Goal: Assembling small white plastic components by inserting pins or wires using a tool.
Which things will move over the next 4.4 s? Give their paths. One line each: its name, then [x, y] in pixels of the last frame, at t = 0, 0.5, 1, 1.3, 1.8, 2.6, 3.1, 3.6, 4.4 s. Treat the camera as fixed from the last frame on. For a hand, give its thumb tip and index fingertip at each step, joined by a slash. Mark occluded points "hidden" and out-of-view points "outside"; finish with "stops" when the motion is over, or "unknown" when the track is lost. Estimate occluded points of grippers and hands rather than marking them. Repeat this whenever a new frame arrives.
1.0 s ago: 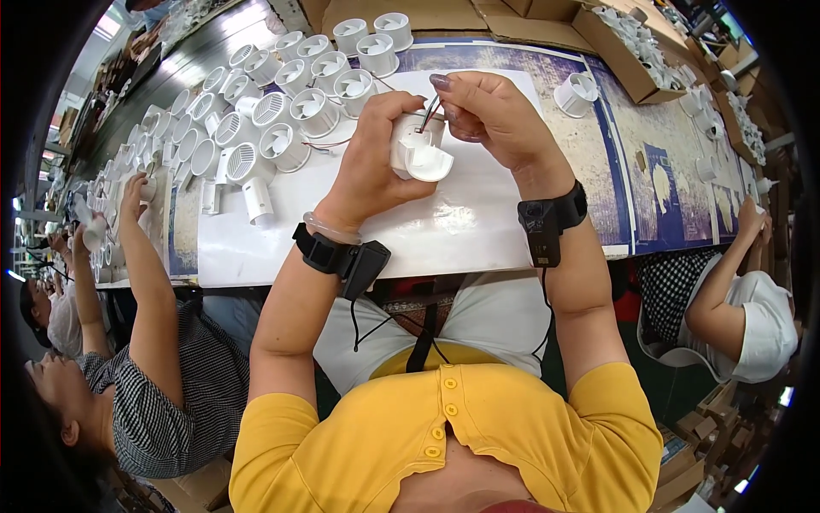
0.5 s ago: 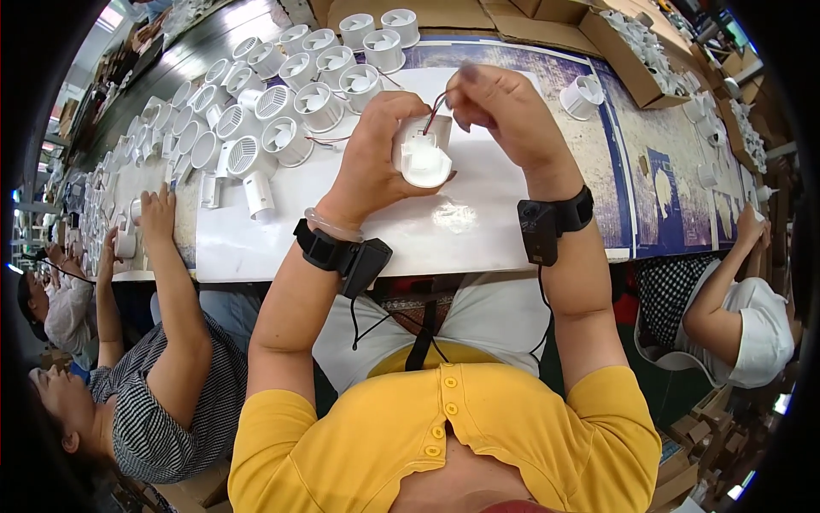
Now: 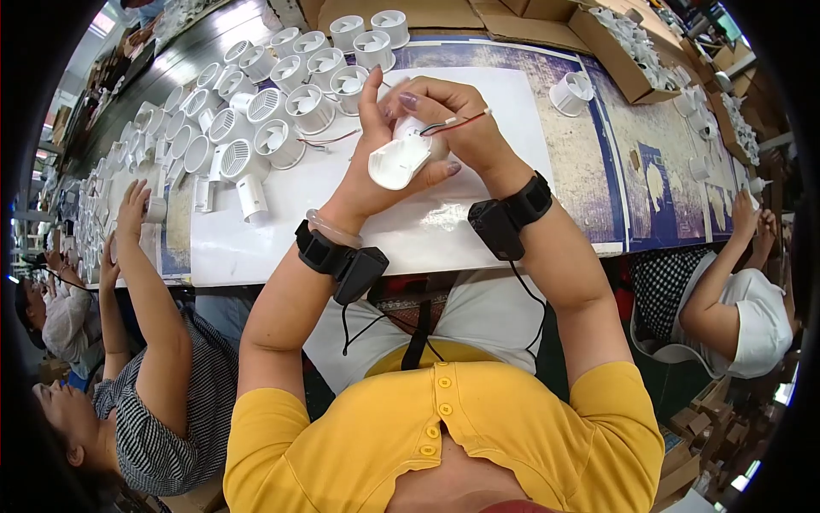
white plastic fan housing with handle and wires: [410, 149] [413, 149] [414, 144] [395, 125] [387, 126] [413, 129] [396, 124] [418, 145] [423, 151]
left hand: [449, 170]/[373, 70] [446, 160]/[369, 86] [448, 156]/[375, 86] [435, 140]/[369, 80] [424, 132]/[391, 93] [441, 144]/[398, 94] [425, 137]/[397, 89] [435, 152]/[415, 101] [445, 162]/[419, 109]
right hand: [403, 101]/[388, 109] [394, 105]/[386, 108] [398, 104]/[385, 101] [422, 98]/[402, 86] [397, 94]/[385, 87] [408, 78]/[399, 75] [431, 70]/[415, 61] [426, 83]/[400, 83] [438, 62]/[414, 65]

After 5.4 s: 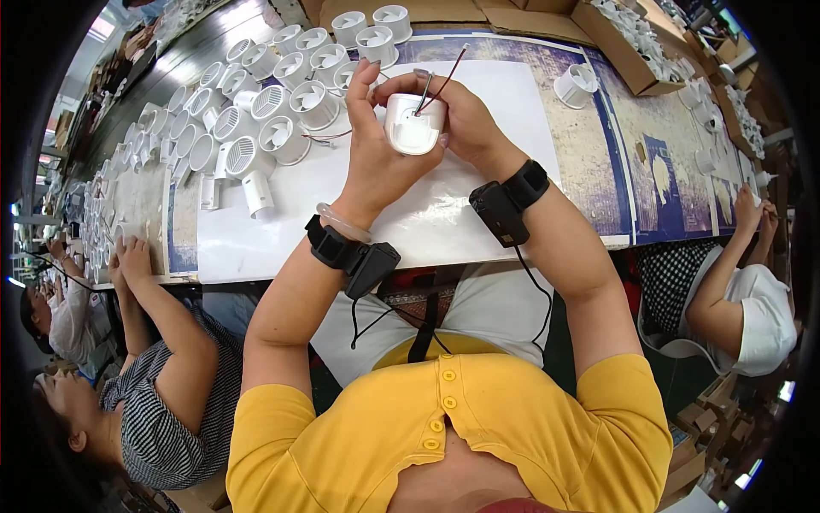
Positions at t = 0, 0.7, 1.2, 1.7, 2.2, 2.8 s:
white plastic fan housing with handle and wires: [415, 124] [421, 138] [421, 140] [402, 114] [400, 111] [446, 89]
left hand: [441, 142]/[376, 72] [448, 152]/[387, 77] [450, 153]/[392, 75] [436, 126]/[374, 68] [371, 99]/[376, 69] [427, 109]/[414, 71]
right hand: [430, 60]/[381, 91] [403, 96]/[389, 99] [403, 96]/[390, 100] [417, 77]/[394, 75] [423, 69]/[398, 67] [481, 57]/[445, 54]

